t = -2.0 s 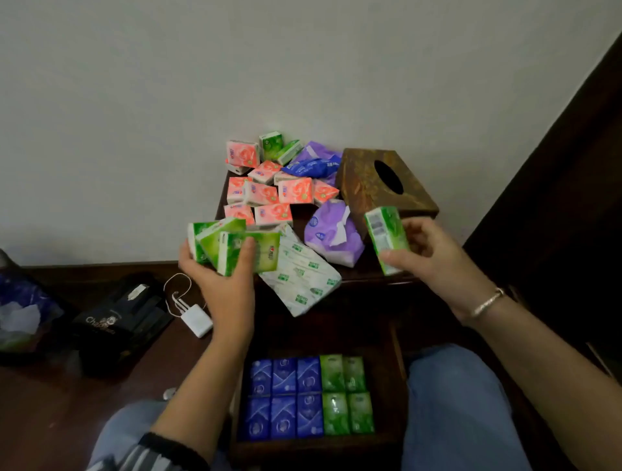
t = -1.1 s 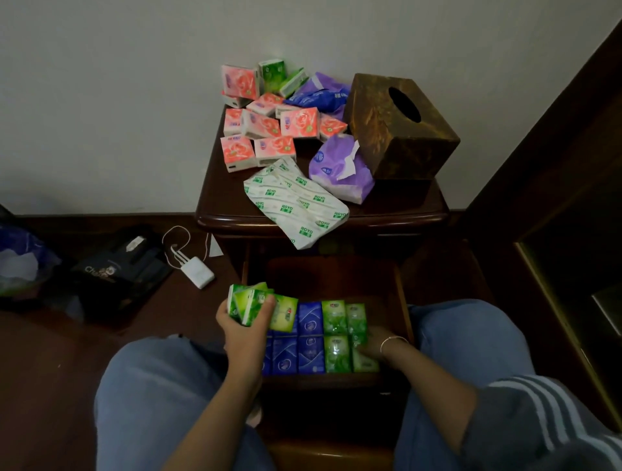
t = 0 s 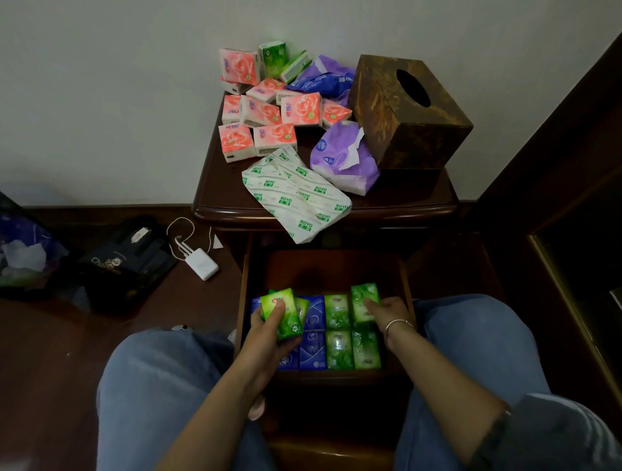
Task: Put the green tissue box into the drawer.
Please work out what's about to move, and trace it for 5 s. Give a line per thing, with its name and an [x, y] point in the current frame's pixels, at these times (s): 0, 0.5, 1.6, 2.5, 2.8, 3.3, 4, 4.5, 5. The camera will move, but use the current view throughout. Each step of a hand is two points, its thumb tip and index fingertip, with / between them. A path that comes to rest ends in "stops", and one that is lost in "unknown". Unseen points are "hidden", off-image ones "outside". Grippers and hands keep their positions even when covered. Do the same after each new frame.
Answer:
green pocket tissue pack: [282, 313] [283, 313] [376, 309] [391, 348] stops
green pocket tissue pack: [299, 311] [301, 311] [289, 320] [291, 331] [316, 328] [394, 298] [382, 305] [385, 316] [390, 315]
left hand: [282, 303]/[278, 302] [282, 301]/[279, 300] [279, 307]/[278, 305] [283, 314]/[281, 314] [311, 330]/[312, 308] [257, 316]/[234, 299] [266, 323]/[240, 302] [268, 324]/[242, 300] [219, 268]/[222, 251]
right hand: [364, 298]/[378, 302] [357, 314]/[363, 311] [377, 310]/[383, 309] [391, 331]/[386, 326] [352, 317]/[346, 306] [397, 296]/[410, 284] [389, 290]/[381, 280] [390, 302]/[373, 294] [409, 263]/[394, 247]

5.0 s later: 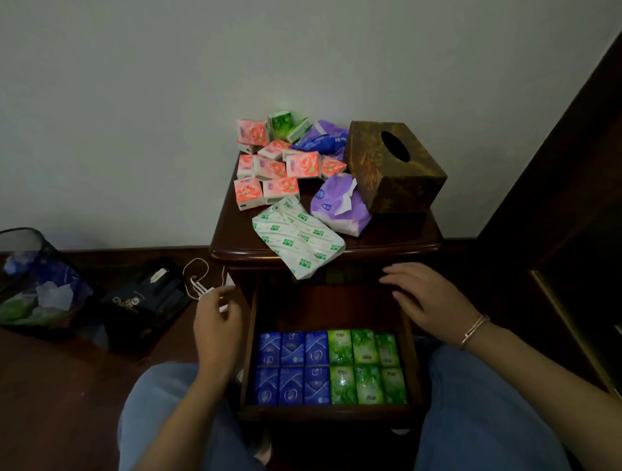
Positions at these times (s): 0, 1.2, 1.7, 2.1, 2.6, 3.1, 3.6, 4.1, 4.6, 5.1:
green pocket tissue pack: hidden hidden hidden [270, 67] [282, 168] [401, 347] [394, 378] stops
green pocket tissue pack: [300, 130] [300, 130] [301, 119] [271, 97] [265, 204] [316, 333] [308, 347] [349, 349] [382, 337] [387, 343]
left hand: [231, 302]/[234, 286] [310, 136]/[294, 109] [303, 122]/[297, 116] [265, 66]/[266, 71] [274, 158]/[277, 171] [307, 329]/[307, 314] [302, 339]/[301, 333] [343, 337]/[335, 331] [269, 345]/[249, 330] [268, 347]/[251, 329]
right hand: [398, 295]/[384, 280] [270, 218]/[272, 182] [271, 219]/[274, 186] [269, 218]/[275, 188] [292, 136]/[281, 152] [404, 345]/[401, 327] [399, 357]/[396, 355] [353, 345]/[348, 330] [386, 332]/[385, 313] [383, 345]/[376, 318]

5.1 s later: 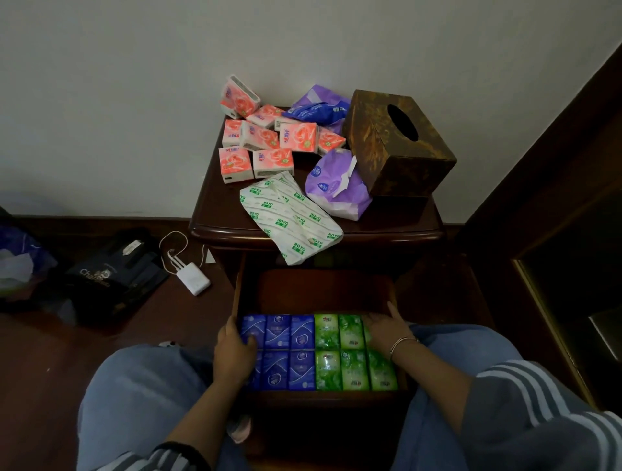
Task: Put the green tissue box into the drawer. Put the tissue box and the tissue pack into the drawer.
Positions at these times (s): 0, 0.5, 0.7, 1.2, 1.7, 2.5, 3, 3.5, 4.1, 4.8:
white tissue pack with green print: [291, 218] [291, 218] [291, 218] [291, 218] [291, 218] [288, 221] [254, 220] [192, 282] [216, 355] [265, 389]
brown and gold tissue box: [398, 143] [398, 143] [398, 143] [398, 143] [398, 143] [396, 145] [396, 140] [366, 272] [291, 315] [294, 333]
left hand: [252, 335]/[233, 314] [221, 273]/[220, 251] [226, 203]/[224, 181] [236, 156]/[217, 144] [250, 167]/[228, 149] [246, 209]/[249, 203] [203, 232]/[211, 224] [152, 315]/[125, 282] [197, 302]/[234, 308] [242, 334]/[244, 347]
right hand: [370, 333]/[363, 306] [391, 288]/[382, 272] [378, 234]/[383, 200] [292, 236]/[290, 200] [291, 226]/[290, 196] [379, 177]/[406, 137] [393, 179]/[410, 131] [440, 364]/[418, 258] [366, 352]/[324, 317] [346, 328]/[340, 329]

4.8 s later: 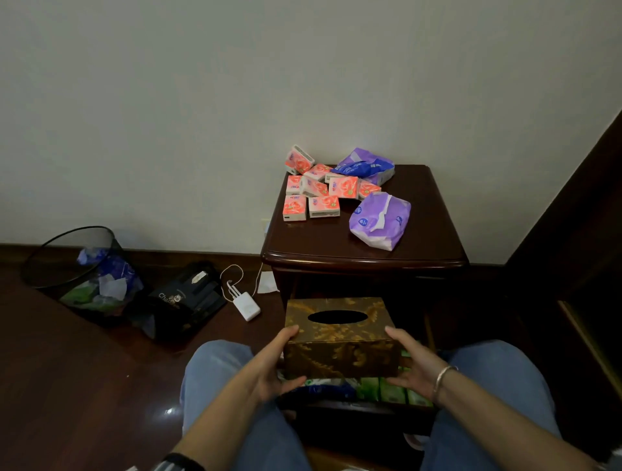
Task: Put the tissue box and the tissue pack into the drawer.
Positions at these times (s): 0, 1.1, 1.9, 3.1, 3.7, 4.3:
white tissue pack with green print: [316, 384] [311, 396] [311, 396] [337, 345] [411, 341] [395, 315]
brown and gold tissue box: [340, 336] [342, 319] [337, 316] [335, 309] stops
left hand: [303, 327]/[300, 345] [299, 339]/[300, 353] [311, 321]/[299, 304] [311, 304]/[314, 311] [294, 335]/[291, 333] [297, 341]/[297, 338]
right hand: [383, 331]/[379, 337] [369, 305]/[372, 317] [368, 303]/[364, 309] [361, 323]/[356, 333] [432, 359]/[433, 355] [403, 340]/[407, 321]

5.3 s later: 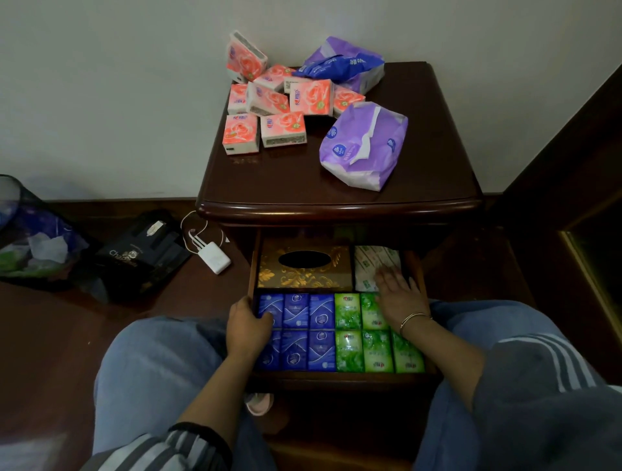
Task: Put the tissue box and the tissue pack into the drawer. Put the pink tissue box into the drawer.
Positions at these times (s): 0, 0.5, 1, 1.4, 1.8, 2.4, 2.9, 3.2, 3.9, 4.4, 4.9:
white tissue pack with green print: [377, 269] [382, 281] [382, 281] [382, 281] [382, 281] [382, 281] hidden hidden hidden hidden hidden
shallow dark wooden drawer: [338, 231] [338, 231] [338, 231] [338, 231] [335, 236] [343, 260] [338, 251] [341, 279] [354, 295] stops
left hand: [267, 311]/[259, 306] [268, 314]/[264, 306] [234, 300]/[239, 304] [236, 266]/[224, 243] [238, 256]/[225, 218] [202, 281]/[210, 268] [307, 274]/[305, 264] [300, 304]/[284, 324] [258, 225]/[266, 225] [271, 131]/[249, 100] [248, 32]/[220, 17]
right hand: [377, 292]/[377, 267] [387, 313]/[385, 292] [490, 293]/[471, 281] [442, 265]/[460, 251] [425, 253]/[436, 222] [477, 282]/[471, 259] [359, 286]/[361, 262] [360, 308]/[391, 340] [372, 209]/[371, 207] [335, 136]/[354, 104] [337, 136]/[354, 104]

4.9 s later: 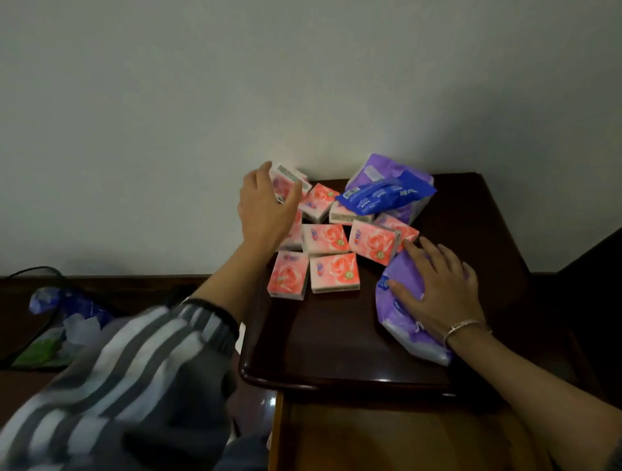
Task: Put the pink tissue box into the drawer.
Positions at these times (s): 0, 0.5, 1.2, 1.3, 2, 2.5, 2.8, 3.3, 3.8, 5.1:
pair of pink pocket tissue packs: [289, 184] [293, 187] [243, 204] [234, 237] [280, 311] [284, 320] [284, 320] [284, 320] [285, 323] outside
pink pocket tissue pack: [334, 272] [334, 272] [334, 272] [334, 272] [331, 272] [341, 277] [342, 280] [334, 232] [334, 244] outside
pink pocket tissue pack: [326, 239] [326, 239] [326, 239] [326, 239] [326, 239] [326, 239] [326, 239] [326, 239] [314, 241] outside
left hand: [297, 181]/[269, 162] [316, 185]/[279, 167] [254, 187]/[235, 189] [245, 220]/[228, 226] [279, 308]/[255, 309] [254, 306]/[258, 312] [254, 307]/[256, 313] [257, 308]/[258, 315] [257, 309]/[259, 316] outside/[304, 456]
right hand: [393, 281]/[408, 241] [396, 284]/[409, 245] [397, 278]/[410, 242] [402, 274]/[413, 240] [326, 292]/[326, 267] [342, 288]/[334, 276] [341, 295]/[332, 263] [330, 255]/[321, 216] [331, 265]/[313, 216] outside

